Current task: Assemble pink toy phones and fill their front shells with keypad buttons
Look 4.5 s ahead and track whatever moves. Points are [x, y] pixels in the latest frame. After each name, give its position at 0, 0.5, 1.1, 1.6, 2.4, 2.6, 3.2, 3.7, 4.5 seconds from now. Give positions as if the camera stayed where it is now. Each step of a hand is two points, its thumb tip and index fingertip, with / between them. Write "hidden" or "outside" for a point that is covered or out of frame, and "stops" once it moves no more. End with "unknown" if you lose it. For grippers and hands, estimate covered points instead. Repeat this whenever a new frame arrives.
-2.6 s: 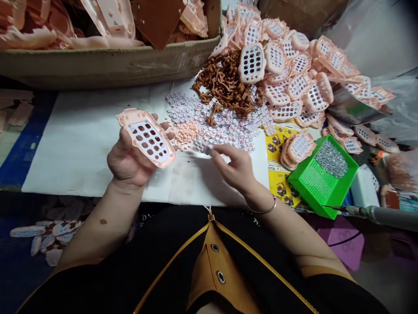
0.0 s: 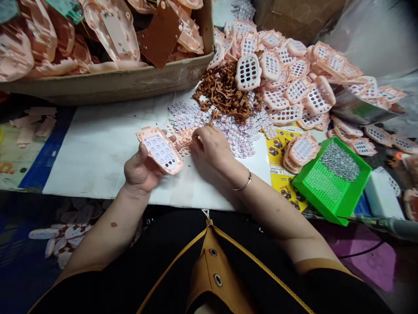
pink toy phone front shell: [160, 150] [168, 157] [164, 156] [162, 156] [321, 124] [319, 145] hidden hidden [310, 156]
pink toy phone front shell: [248, 72] [248, 72] [248, 72] [248, 72] [248, 72] [248, 72] [248, 72] [248, 72] [264, 70]
white keypad button sheet: [159, 148] [167, 155] [164, 154] [162, 154] [321, 122] hidden hidden hidden [310, 156]
small pink button piece: [195, 139] [197, 158] [173, 172] hidden hidden hidden hidden hidden hidden
left hand: [145, 142]/[158, 130] [154, 151]/[170, 134] [145, 150]/[170, 129] [137, 151]/[168, 130] [197, 150]/[216, 145] [212, 151]/[223, 146] [255, 152]/[254, 148] [237, 133]/[237, 132] [230, 132]/[229, 131]
right hand: [194, 138]/[191, 141] [199, 159]/[197, 162] [180, 184]/[173, 175] [178, 197]/[173, 171] [305, 147]/[298, 129] [316, 153]/[306, 142] [278, 138]/[280, 142] [269, 91]/[268, 90] [273, 88]/[266, 97]

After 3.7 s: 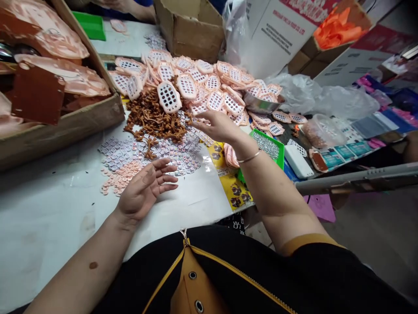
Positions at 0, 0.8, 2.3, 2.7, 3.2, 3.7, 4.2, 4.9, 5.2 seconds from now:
pink toy phone front shell: [169, 97] [173, 103] [155, 182] [151, 188] [156, 184] [131, 168] [132, 165] [150, 186] [150, 184]
small pink button piece: hidden hidden hidden hidden hidden hidden [159, 192] [153, 213] [154, 211]
left hand: [159, 170]/[168, 162] [153, 170]/[161, 163] [134, 164]/[170, 171] [135, 174]/[163, 174] [135, 184]/[155, 177] [111, 171]/[124, 166] [115, 169]/[130, 161] [128, 193]/[156, 179] [130, 191]/[152, 172]
right hand: [188, 115]/[189, 113] [181, 119]/[183, 124] [159, 170]/[157, 157] [148, 168]/[143, 156] [144, 161]/[147, 157] [156, 189]/[164, 187] [169, 199]/[164, 197] [161, 211]/[157, 213] [159, 220]/[155, 216]

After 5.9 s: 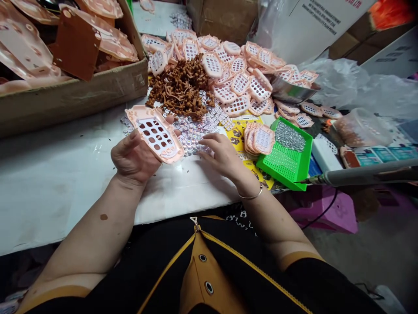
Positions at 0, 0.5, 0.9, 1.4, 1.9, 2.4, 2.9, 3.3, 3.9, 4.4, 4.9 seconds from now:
pink toy phone front shell: [155, 134] [155, 133] [154, 134] [166, 144] [176, 154] [167, 148] [262, 124] [261, 135] hidden hidden hidden
pink toy phone front shell: [212, 65] [212, 65] [212, 65] [212, 65] [212, 65] [212, 65] [212, 65] [212, 65] [209, 63] [249, 49] [195, 118]
white keypad button sheet: hidden hidden hidden [202, 145] [176, 153] [168, 147] [264, 122] hidden hidden hidden hidden
left hand: [139, 131]/[150, 110] [139, 130]/[146, 103] [139, 132]/[146, 105] [156, 149]/[169, 120] [173, 167]/[183, 129] [161, 153]/[181, 127] [169, 148]/[186, 129] [173, 148]/[186, 131] [173, 144]/[185, 132] [174, 144]/[185, 133] [153, 117]/[182, 129]
right hand: [199, 153]/[197, 143] [195, 156]/[192, 139] [193, 156]/[191, 144] [206, 139]/[204, 132] [179, 152]/[182, 147] [170, 180]/[165, 160] [258, 137]/[251, 127] [255, 136]/[253, 129] [206, 76]/[206, 65] [230, 63]/[223, 64] [210, 102]/[213, 109]

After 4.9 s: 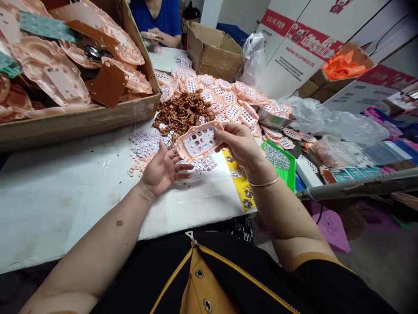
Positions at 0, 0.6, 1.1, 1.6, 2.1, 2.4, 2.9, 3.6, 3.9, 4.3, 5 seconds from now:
pink toy phone front shell: [199, 140] [122, 151] [108, 154] [154, 163] [170, 169] [167, 169] [157, 165] [132, 150] [133, 152] [145, 153] [152, 156]
small pink button piece: hidden hidden hidden [182, 165] [181, 176] [177, 176] [170, 173] hidden hidden hidden hidden
left hand: [165, 139]/[188, 148] [66, 137]/[119, 123] [60, 138]/[108, 133] [142, 148]/[161, 145] [161, 180]/[171, 146] [154, 182]/[170, 148] [127, 163]/[156, 142] [94, 141]/[128, 132] [97, 142]/[130, 133] [117, 141]/[144, 137] [125, 142]/[147, 137]
right hand: [214, 130]/[215, 134] [178, 169]/[180, 170] [155, 180]/[156, 181] [183, 164]/[185, 166] [177, 174]/[183, 184] [173, 175]/[189, 181] [183, 178]/[175, 170] [170, 176]/[170, 170] [178, 162]/[174, 159] [194, 149]/[191, 150] [202, 184]/[193, 182]

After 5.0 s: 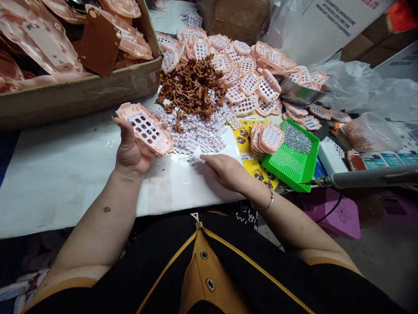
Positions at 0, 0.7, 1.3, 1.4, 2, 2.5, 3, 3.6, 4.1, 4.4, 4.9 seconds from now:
pink toy phone front shell: [145, 128] [174, 145] [178, 140] [224, 116] [267, 130] hidden hidden [275, 133] stops
pink toy phone front shell: hidden hidden hidden hidden hidden hidden [216, 100] [128, 126] [132, 126] [152, 131] [157, 131]
white keypad button sheet: [186, 139] [176, 141] [178, 136] [225, 115] hidden hidden hidden [275, 132] stops
small pink button piece: hidden hidden hidden hidden hidden hidden hidden hidden hidden [184, 130] [175, 144]
left hand: [117, 114]/[145, 110] [153, 129]/[182, 132] [148, 127]/[187, 132] [150, 123]/[186, 129] [152, 116]/[180, 127] [149, 110]/[175, 123] [165, 121]/[176, 125] [119, 110]/[140, 108] [117, 110]/[134, 109] [142, 115]/[156, 114] [155, 131]/[160, 109]
right hand: [207, 164]/[198, 162] [189, 154]/[175, 145] [189, 162]/[179, 149] [224, 144]/[220, 129] [260, 118]/[265, 111] [237, 95]/[238, 93] [230, 98]/[229, 109] [177, 137]/[172, 126] [174, 141]/[172, 143] [184, 126]/[187, 131] [175, 144]/[171, 140]

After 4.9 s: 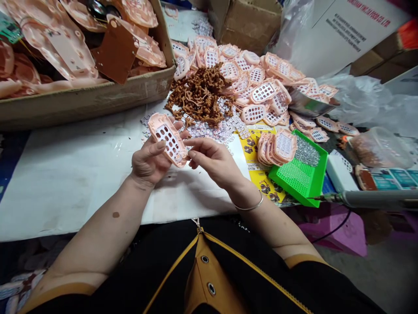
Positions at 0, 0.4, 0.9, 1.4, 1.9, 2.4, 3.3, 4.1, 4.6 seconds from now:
pink toy phone front shell: [168, 140] [171, 142] [175, 147] [170, 145] [170, 142] [177, 139] [186, 150] [184, 149] [187, 156]
white keypad button sheet: hidden hidden hidden hidden hidden hidden [222, 147] [190, 158] [188, 158]
small pink button piece: [186, 154] [184, 164] [185, 156] [182, 156] hidden hidden hidden hidden hidden
left hand: [168, 141]/[172, 118] [173, 150]/[177, 125] [178, 165]/[181, 126] [173, 157]/[176, 124] [168, 150]/[170, 117] [174, 145]/[177, 116] [183, 158]/[192, 133] [179, 148]/[194, 138] [182, 150]/[196, 143]
right hand: [186, 154]/[182, 149] [183, 164]/[190, 166] [185, 152]/[190, 161] [184, 150]/[187, 159] [214, 146]/[214, 147] [224, 153]/[226, 138] [224, 148]/[225, 148] [190, 177]/[186, 151] [197, 174]/[187, 162]

